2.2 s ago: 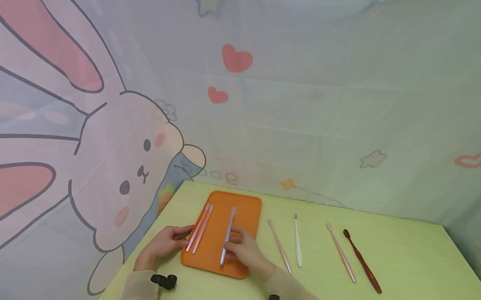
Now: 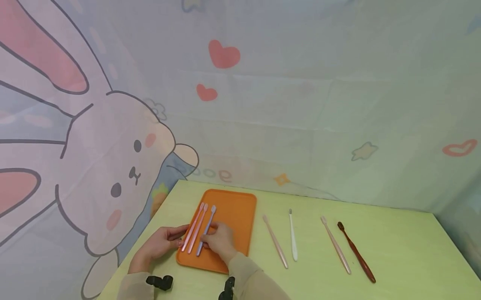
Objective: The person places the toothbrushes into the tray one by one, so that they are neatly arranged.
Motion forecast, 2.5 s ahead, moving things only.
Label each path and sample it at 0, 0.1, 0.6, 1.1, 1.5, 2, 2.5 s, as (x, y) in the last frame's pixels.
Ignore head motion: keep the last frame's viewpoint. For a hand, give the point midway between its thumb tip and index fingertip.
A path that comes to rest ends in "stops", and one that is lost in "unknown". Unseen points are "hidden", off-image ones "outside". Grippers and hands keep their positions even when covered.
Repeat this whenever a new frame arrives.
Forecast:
right hand: (206, 226) (206, 226) (205, 226) (204, 226) (204, 227) (207, 227) (216, 223)

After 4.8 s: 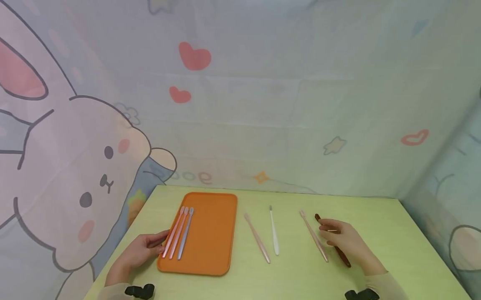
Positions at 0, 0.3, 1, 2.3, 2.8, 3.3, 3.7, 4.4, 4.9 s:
dark red toothbrush: (334, 242) (334, 242) (334, 242) (331, 240) (332, 240) (333, 239) (332, 238) (317, 235) (303, 236)
right hand: (313, 221) (322, 223) (327, 229) (323, 234) (323, 233) (324, 232) (323, 230) (309, 227) (296, 228)

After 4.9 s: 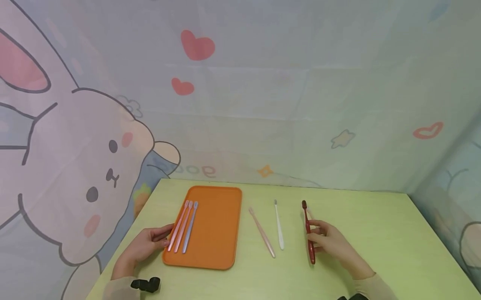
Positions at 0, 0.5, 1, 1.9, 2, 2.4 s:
dark red toothbrush: (309, 232) (296, 231) (280, 230) (242, 233) (235, 234) (215, 236)
right hand: (301, 224) (290, 222) (275, 222) (239, 225) (233, 227) (215, 227)

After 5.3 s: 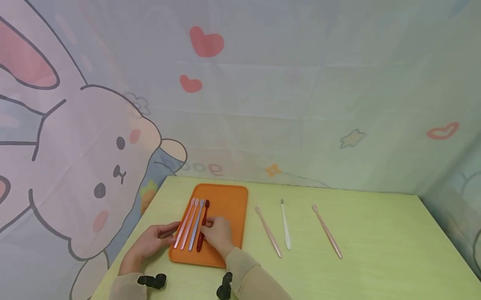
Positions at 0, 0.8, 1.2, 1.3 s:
right hand: (204, 218) (207, 220) (212, 219) (214, 218)

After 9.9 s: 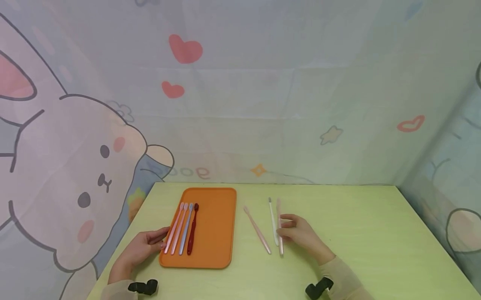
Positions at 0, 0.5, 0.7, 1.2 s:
pale pink toothbrush: (280, 227) (260, 227) (243, 229) (214, 229)
right hand: (275, 220) (256, 218) (240, 219) (214, 222)

